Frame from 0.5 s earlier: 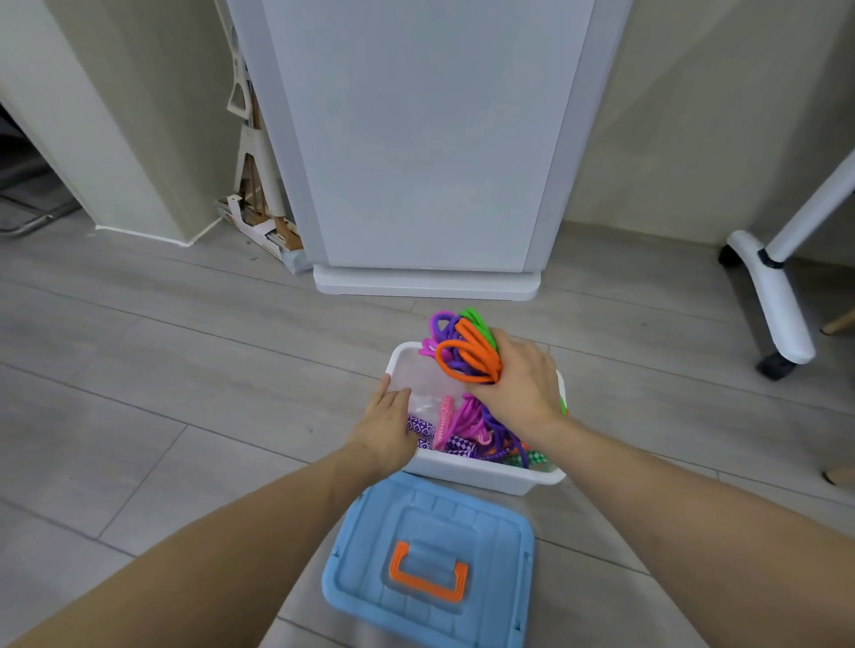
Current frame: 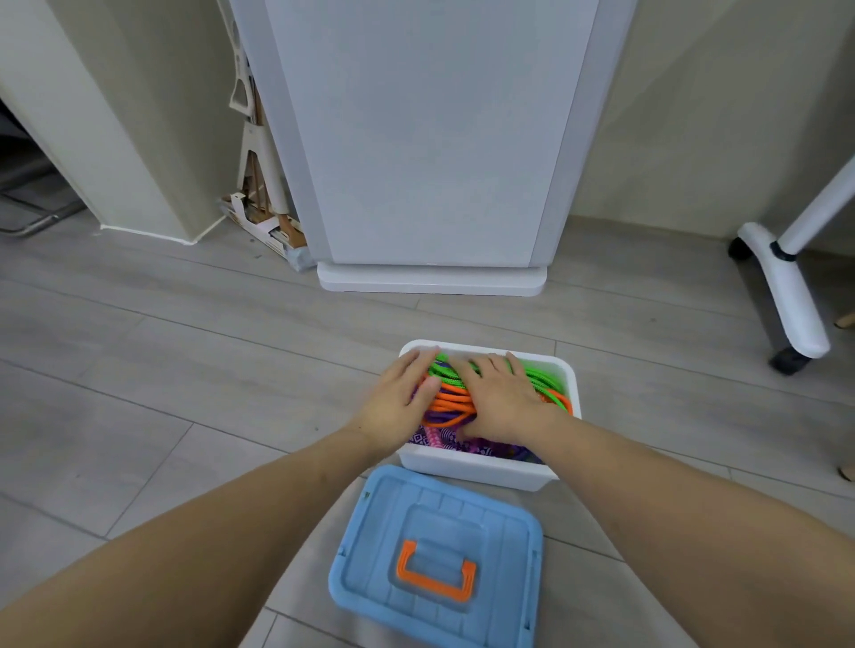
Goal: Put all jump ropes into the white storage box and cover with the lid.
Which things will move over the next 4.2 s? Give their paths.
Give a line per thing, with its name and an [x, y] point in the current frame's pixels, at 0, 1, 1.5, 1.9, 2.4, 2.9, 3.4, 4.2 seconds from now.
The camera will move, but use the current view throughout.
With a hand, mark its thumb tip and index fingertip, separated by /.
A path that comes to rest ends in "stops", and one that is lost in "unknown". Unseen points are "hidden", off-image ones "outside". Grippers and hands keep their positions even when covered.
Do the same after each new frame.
bunch of green, orange and purple jump ropes: [470, 391] [483, 398] [483, 398] [486, 401] [488, 401] [486, 395] [488, 406] [488, 406]
left hand: [435, 374]/[435, 347] [468, 416]/[459, 378] [471, 405]/[467, 372] [476, 402]/[466, 372] [471, 398]/[456, 357] [470, 392]/[451, 358] [377, 508]/[369, 490] [362, 542]/[340, 513]
right hand: [454, 433]/[449, 355] [479, 411]/[497, 374] [490, 406]/[498, 374] [487, 421]/[500, 380] [487, 415]/[500, 378] [488, 407]/[501, 373] [553, 563]/[541, 540] [523, 609]/[518, 579]

